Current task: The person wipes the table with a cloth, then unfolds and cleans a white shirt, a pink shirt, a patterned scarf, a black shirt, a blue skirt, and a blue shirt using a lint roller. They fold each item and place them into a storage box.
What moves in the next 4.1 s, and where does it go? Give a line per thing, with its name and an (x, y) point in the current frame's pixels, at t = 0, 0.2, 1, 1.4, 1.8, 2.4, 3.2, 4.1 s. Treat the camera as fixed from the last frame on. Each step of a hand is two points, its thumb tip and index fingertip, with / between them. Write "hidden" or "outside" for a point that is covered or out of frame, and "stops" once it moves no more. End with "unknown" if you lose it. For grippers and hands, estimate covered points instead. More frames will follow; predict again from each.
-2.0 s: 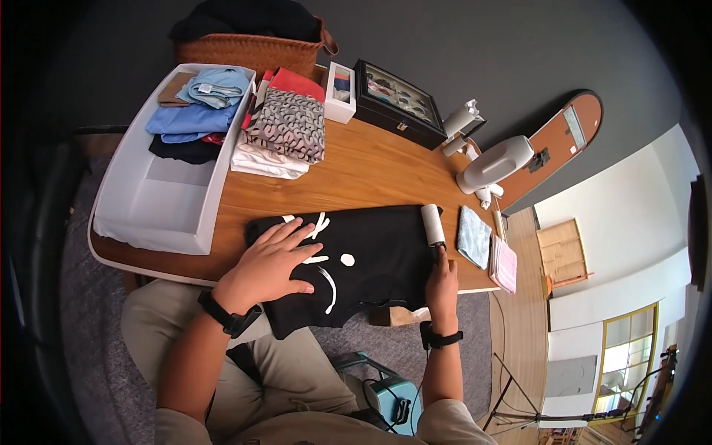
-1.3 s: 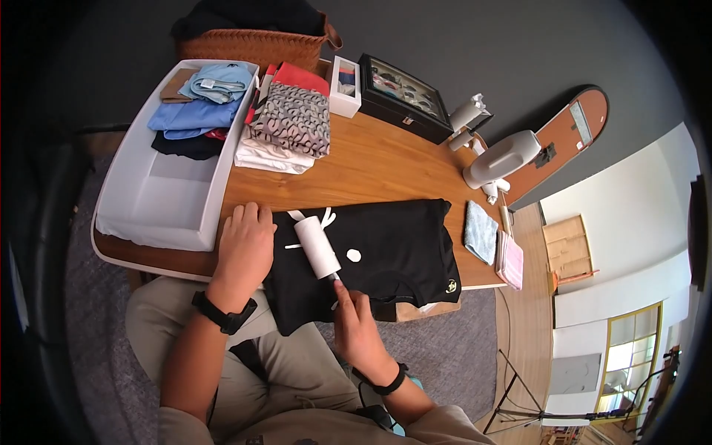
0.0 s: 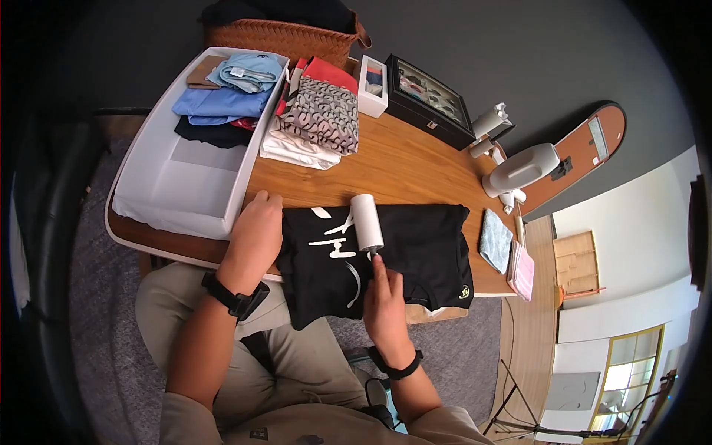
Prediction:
lint roller with black handle: (368, 231) (329, 244) (337, 244) (324, 247) (309, 250) (334, 239) (362, 239) (465, 178)
right hand: (372, 289)/(378, 256) (349, 301)/(349, 267) (345, 303)/(350, 269) (334, 312)/(335, 276) (327, 310)/(330, 275) (347, 294)/(353, 261) (369, 293)/(376, 261) (492, 169)/(500, 164)

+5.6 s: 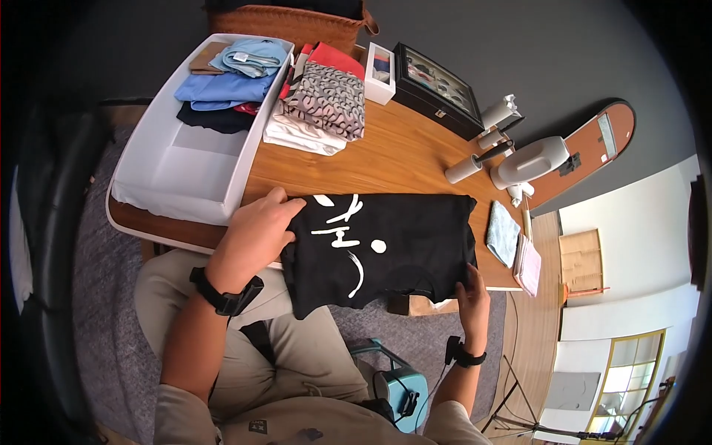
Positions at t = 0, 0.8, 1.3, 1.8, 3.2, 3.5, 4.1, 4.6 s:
lint roller with black handle: (471, 166) (471, 166) (471, 166) (471, 166) (471, 166) (471, 166) (472, 168) (465, 196)
left hand: (287, 238)/(300, 203) (303, 255)/(330, 238) (313, 205)/(296, 210) (309, 233)/(296, 226) (305, 203)/(301, 191) (324, 229)/(336, 214) (316, 238)/(332, 221) (314, 251)/(347, 243)
right hand: (461, 285)/(469, 268) (487, 260)/(492, 251) (482, 223)/(481, 222) (499, 218)/(494, 213) (470, 218)/(476, 204) (493, 190)/(503, 173) (497, 150)/(504, 145) (457, 238)/(466, 211)

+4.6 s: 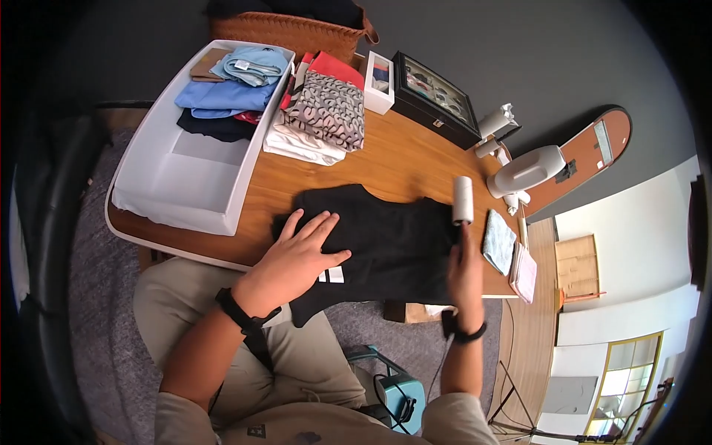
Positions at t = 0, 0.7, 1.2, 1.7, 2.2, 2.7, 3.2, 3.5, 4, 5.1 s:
lint roller with black handle: (463, 207) (406, 241) (371, 259) (378, 255) (371, 255) (444, 246) (421, 250) (376, 281) (453, 270) (444, 283)
right hand: (454, 248)/(464, 222) (400, 293)/(411, 260) (383, 313)/(389, 279) (383, 310)/(390, 276) (377, 311)/(381, 278) (436, 288)/(446, 261) (415, 300)/(426, 270) (379, 332)/(388, 302) (440, 310)/(453, 286) (437, 324)/(449, 299)

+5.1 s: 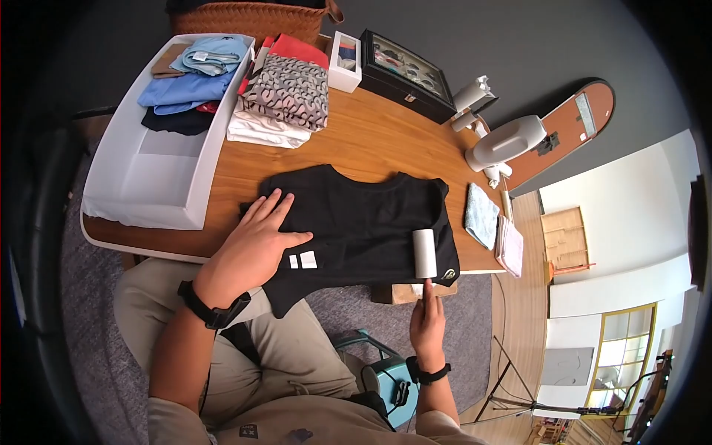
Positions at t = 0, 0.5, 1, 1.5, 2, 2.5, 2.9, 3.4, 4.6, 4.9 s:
black long-sleeved shirt: (354, 231) (354, 231) (354, 231) (354, 231) (354, 231) (363, 229) (387, 241) (597, 251) (385, 230) (387, 215)
lint roller with black handle: (425, 260) (435, 263) (472, 251) (463, 167) (459, 155) (465, 150) stops
right hand: (421, 304)/(431, 278) (426, 306)/(438, 280) (466, 287)/(477, 271) (490, 166)/(499, 165) (485, 143)/(499, 137) (428, 193)/(434, 169) (482, 216)/(484, 207) (627, 229)/(627, 215) (444, 237)/(452, 219) (445, 228)/(453, 212)

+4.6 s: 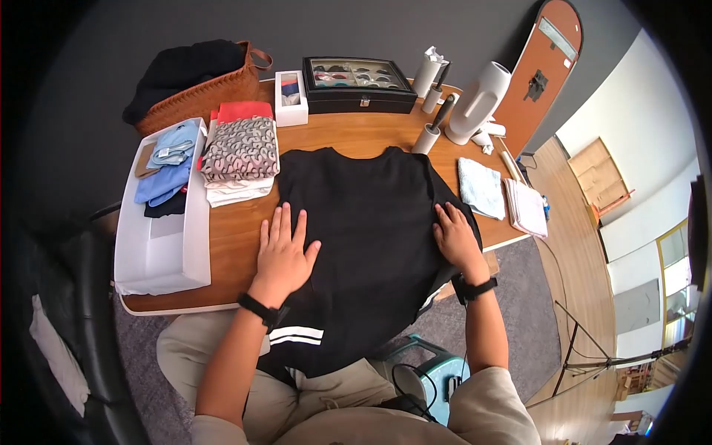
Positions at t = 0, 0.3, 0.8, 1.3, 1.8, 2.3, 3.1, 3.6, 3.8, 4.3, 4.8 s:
black long-sleeved shirt: (364, 239) (365, 224) (360, 223) (356, 226) (357, 226) (351, 228) (361, 225) (361, 224) (364, 224) (372, 220) (367, 222)
left hand: (316, 245)/(301, 212) (315, 233)/(298, 203) (290, 270)/(289, 235) (294, 260)/(304, 252) (303, 280)/(314, 248) (278, 251)/(274, 217) (295, 238)/(290, 220) (292, 196)/(308, 181) (315, 174)/(329, 148) (310, 155)/(306, 154) (291, 157)/(296, 144)
right hand: (436, 225)/(438, 205) (436, 216)/(439, 197) (417, 270)/(410, 255) (315, 346)/(321, 321) (308, 304)/(331, 306) (376, 292)/(376, 281) (444, 111)/(439, 115) (461, 133)/(454, 137) (478, 106)/(469, 108) (487, 121)/(476, 119) (449, 158)/(449, 157)

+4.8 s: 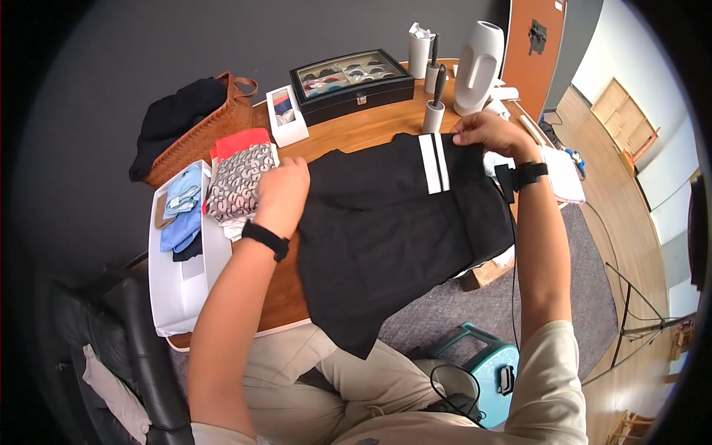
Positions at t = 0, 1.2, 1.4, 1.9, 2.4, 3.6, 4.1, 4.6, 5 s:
black long-sleeved shirt: (384, 228) (391, 242) (385, 242) (383, 242) (363, 250) (369, 246) (355, 255) stops
left hand: (291, 179)/(293, 165) (322, 280)/(313, 243) (310, 248)/(297, 213) (282, 253)/(272, 245) (313, 286)/(309, 264) (322, 300)/(289, 262) (310, 305)/(288, 280) (303, 313)/(298, 301) (314, 302)/(297, 278)
right hand: (456, 140)/(457, 138) (453, 175)/(451, 167) (430, 162)/(424, 154) (434, 163)/(428, 159) (410, 121)/(400, 103) (441, 187)/(436, 169) (435, 254)/(425, 231) (437, 251)/(417, 225) (461, 250)/(453, 225)

